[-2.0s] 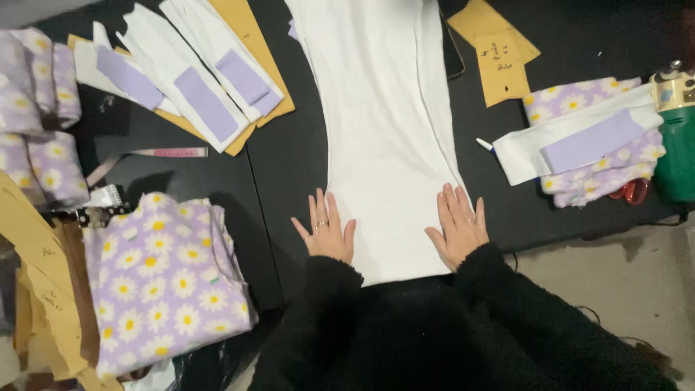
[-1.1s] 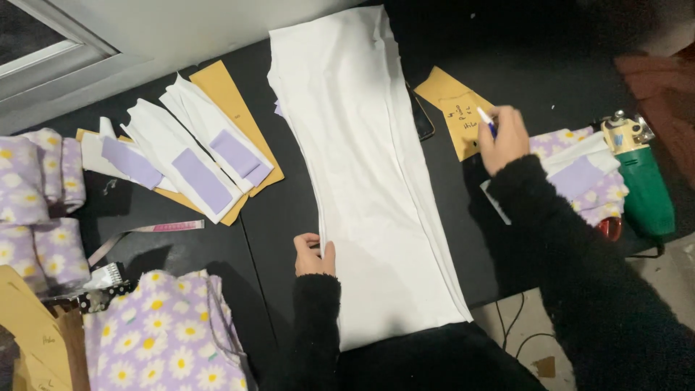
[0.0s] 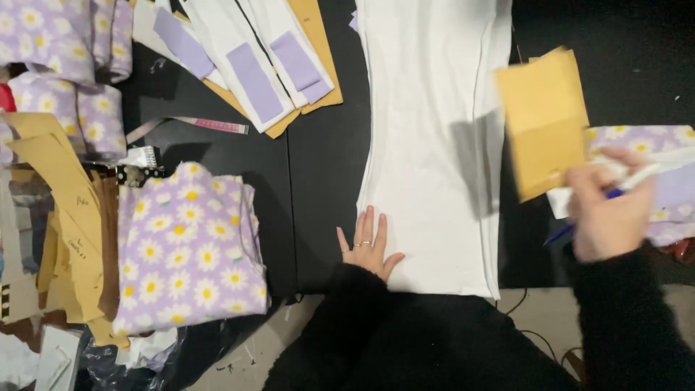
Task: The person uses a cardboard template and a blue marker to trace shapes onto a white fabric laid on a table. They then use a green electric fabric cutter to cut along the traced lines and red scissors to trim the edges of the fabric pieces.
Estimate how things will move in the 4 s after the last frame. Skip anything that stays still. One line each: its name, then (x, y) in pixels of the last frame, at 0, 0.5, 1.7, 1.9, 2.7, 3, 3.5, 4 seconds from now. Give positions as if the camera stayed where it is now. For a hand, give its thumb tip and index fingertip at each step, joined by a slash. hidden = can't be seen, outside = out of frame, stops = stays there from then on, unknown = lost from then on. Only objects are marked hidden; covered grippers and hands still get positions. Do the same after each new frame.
blue pen with white cap: (599, 204) (445, 277) (405, 261) (406, 257) (413, 256) (411, 257) (409, 259) (400, 259)
plain cardboard template: (543, 122) (392, 266) (371, 266) (374, 262) (376, 266) (376, 266) (372, 269) (364, 260)
left hand: (400, 256)/(380, 215) (359, 255)/(344, 231) (354, 278)/(342, 264) (351, 266)/(338, 256) (360, 220)/(353, 203) (366, 214)/(353, 208) (345, 220)/(344, 218) (395, 294)/(389, 266)
right hand: (570, 175)/(605, 151) (420, 273)/(428, 273) (398, 251)/(408, 252) (400, 250)/(411, 249) (401, 249)/(414, 250) (400, 248)/(415, 250) (400, 248)/(406, 251) (396, 244)/(405, 241)

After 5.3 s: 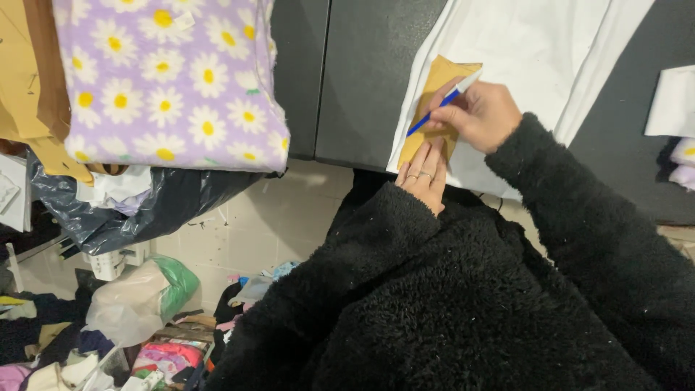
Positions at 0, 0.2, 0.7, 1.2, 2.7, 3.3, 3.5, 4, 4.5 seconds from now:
blue pen with white cap: (445, 101) (456, 70) (546, 43) (502, 116) (543, 167) (645, 127) (674, 116) outside (527, 172)
plain cardboard template: (434, 117) (435, 119) (443, 113) (441, 115) (443, 111) (440, 138) (441, 143) (372, 35) (360, 53)
cardboard template with handwriting: outside outside outside outside outside outside outside outside (503, 161)
left hand: (442, 206)/(441, 159) (438, 200)/(439, 158) (441, 130)/(454, 112) (433, 124)/(463, 82) (433, 162)/(472, 72) (426, 111)/(433, 74) (432, 103)/(425, 86) (420, 35)/(439, 19) (444, 152)/(460, 133)
right hand: (439, 110)/(434, 112) (451, 77)/(448, 76) (527, 47)/(530, 41) (502, 121)/(503, 102) (535, 160)/(539, 161) outside outside outside (510, 178)/(517, 174)

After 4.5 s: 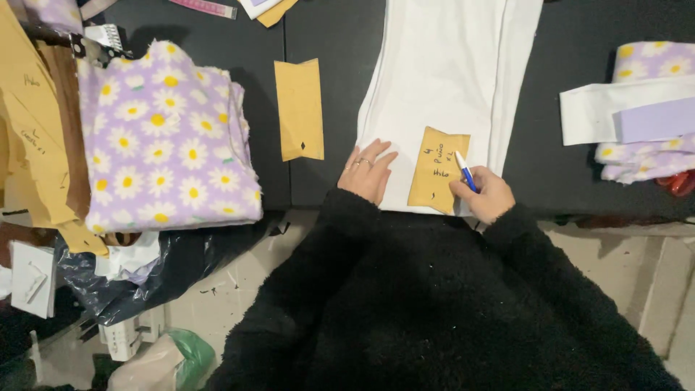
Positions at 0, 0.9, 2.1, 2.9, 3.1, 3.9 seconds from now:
blue pen with white cap: (468, 177) (459, 164) (502, 124) (625, 84) (578, 112) (466, 139)
plain cardboard template: (299, 111) (299, 111) (299, 111) (393, 115) (433, 154) (420, 154)
cardboard template with handwriting: (439, 171) (425, 168) (420, 161) (542, 123) (537, 143) (554, 132)
left hand: (386, 172)/(393, 153) (402, 197)/(414, 173) (402, 184)/(414, 160) (375, 130)/(362, 115) (418, 162)/(411, 154) (361, 155)/(370, 143)
right hand: (454, 185)/(462, 181) (442, 174)/(454, 168) (491, 132)/(489, 148) (583, 111)/(601, 116) (545, 112)/(556, 113) (437, 154)/(450, 143)

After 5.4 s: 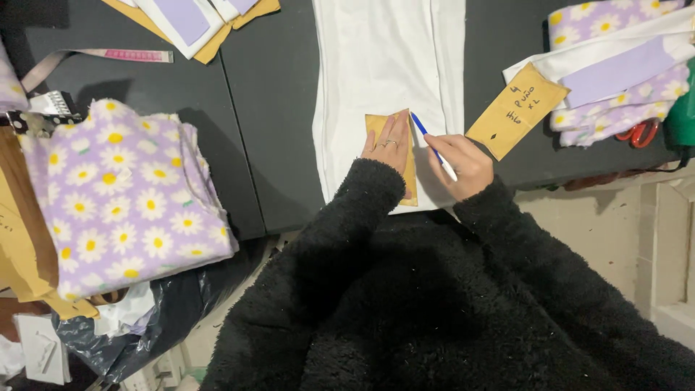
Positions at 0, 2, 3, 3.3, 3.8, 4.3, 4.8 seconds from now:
blue pen with white cap: (433, 147) (514, 137) stops
plain cardboard template: (393, 155) (237, 181) stops
green electric fabric cutter: (684, 114) (678, 227) (304, 321) (309, 305) (314, 292) (311, 288) (290, 278)
left hand: (408, 200)/(400, 121) (354, 183)/(358, 158) (335, 232)/(315, 167) stops
right hand: (433, 150)/(429, 135) (686, 224)/(671, 201) (348, 308)/(374, 282) (353, 306)/(379, 278) (353, 296)/(381, 269) (352, 293)/(379, 266) (341, 273)/(362, 252)

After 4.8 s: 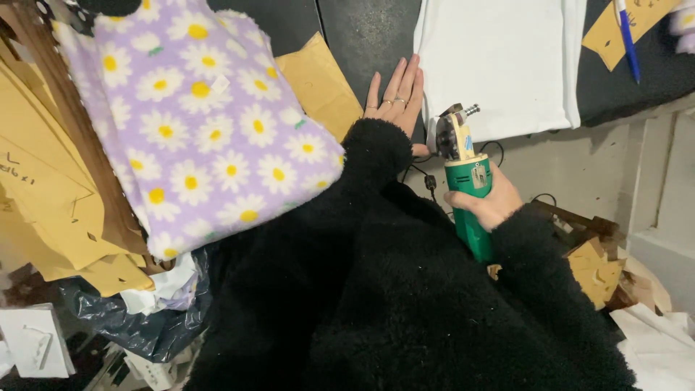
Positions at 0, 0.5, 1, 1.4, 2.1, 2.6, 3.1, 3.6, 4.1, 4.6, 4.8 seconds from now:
green electric fabric cutter: (468, 180) (464, 149) (460, 104) (460, 61) (445, 29) (537, 80) (586, 152) (546, 192) (541, 185) stops
thin white fabric strip: hidden (413, 85) (413, 85) (413, 85) (404, 104) (129, 354) hidden hidden hidden hidden hidden
left hand: (426, 157)/(416, 69) (420, 151)/(417, 68) (416, 152)/(414, 69) (418, 149)/(416, 69) (388, 133)/(397, 124) (162, 287)/(145, 292) (394, 173)/(392, 168) (481, 146)/(488, 117) (470, 133)/(491, 122) (482, 129)/(481, 123) (482, 128)/(479, 123)
right hand: (448, 197)/(462, 175) (442, 164)/(458, 143) (438, 120)/(449, 105) (436, 77)/(447, 68) (440, 61)/(433, 35) (525, 109)/(508, 94) (569, 170)/(568, 146) (536, 219)/(535, 187) (529, 209)/(536, 180) (531, 212)/(536, 183) (528, 213)/(533, 185)

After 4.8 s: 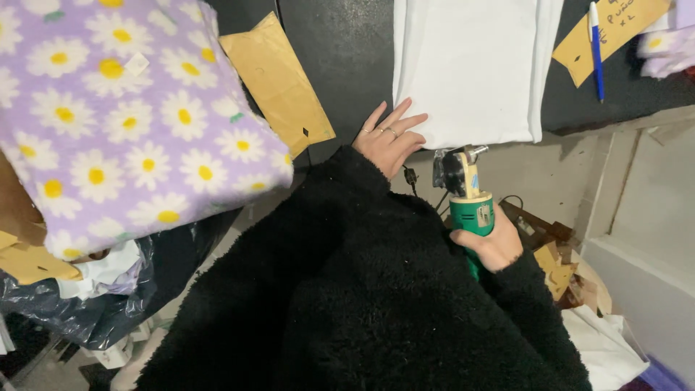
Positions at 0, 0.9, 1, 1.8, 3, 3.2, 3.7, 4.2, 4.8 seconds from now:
green electric fabric cutter: (471, 213) (472, 194) (472, 191) (469, 144) (493, 211) (507, 223) (509, 203) (510, 192) (514, 158)
left hand: (417, 146)/(414, 142) (404, 153)/(431, 145) (402, 152)/(430, 146) (403, 155)/(422, 149) (408, 157)/(418, 137) (431, 140)/(437, 129) (460, 145)/(461, 146) (457, 145)/(461, 146) (452, 147)/(459, 145)
right hand: (455, 237)/(465, 208) (452, 215)/(466, 189) (452, 210)/(466, 186) (448, 159)/(460, 138) (477, 234)/(480, 202) (493, 243)/(497, 218) (492, 224)/(503, 199) (493, 211)/(505, 190) (494, 174)/(505, 157)

